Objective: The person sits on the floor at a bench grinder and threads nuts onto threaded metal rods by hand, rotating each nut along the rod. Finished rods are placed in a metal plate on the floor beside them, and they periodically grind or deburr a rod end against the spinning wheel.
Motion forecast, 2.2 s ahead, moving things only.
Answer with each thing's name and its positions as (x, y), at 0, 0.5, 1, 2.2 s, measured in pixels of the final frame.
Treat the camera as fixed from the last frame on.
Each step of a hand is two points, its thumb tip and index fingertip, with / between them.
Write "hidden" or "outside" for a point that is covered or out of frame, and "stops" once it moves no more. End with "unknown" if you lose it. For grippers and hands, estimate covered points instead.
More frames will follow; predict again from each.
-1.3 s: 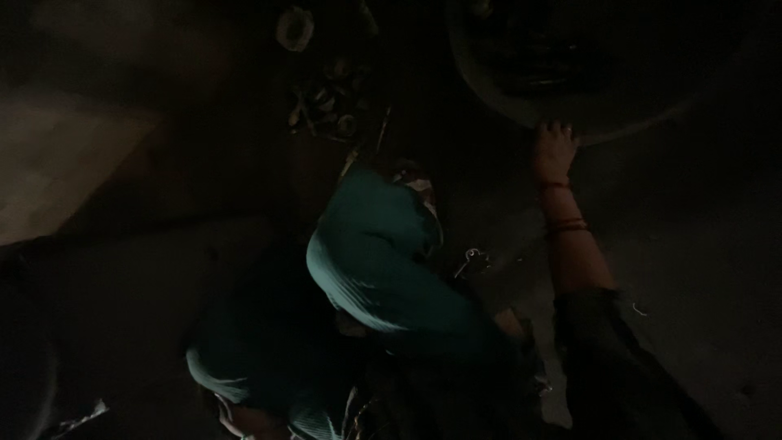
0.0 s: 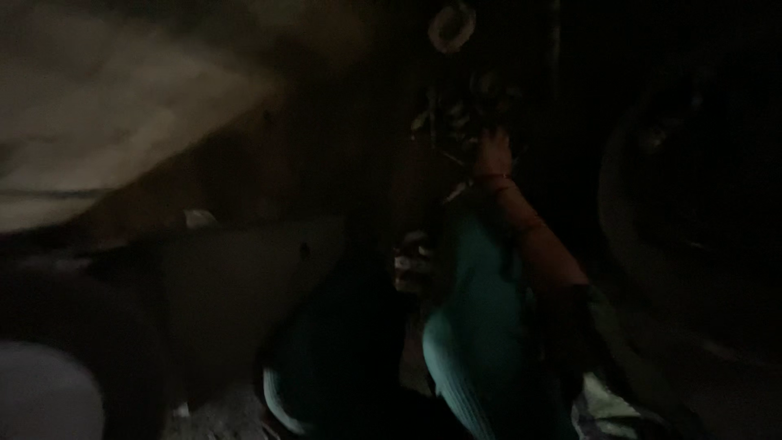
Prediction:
right hand: (470, 143)/(481, 129) outside (544, 70)/(565, 91) outside

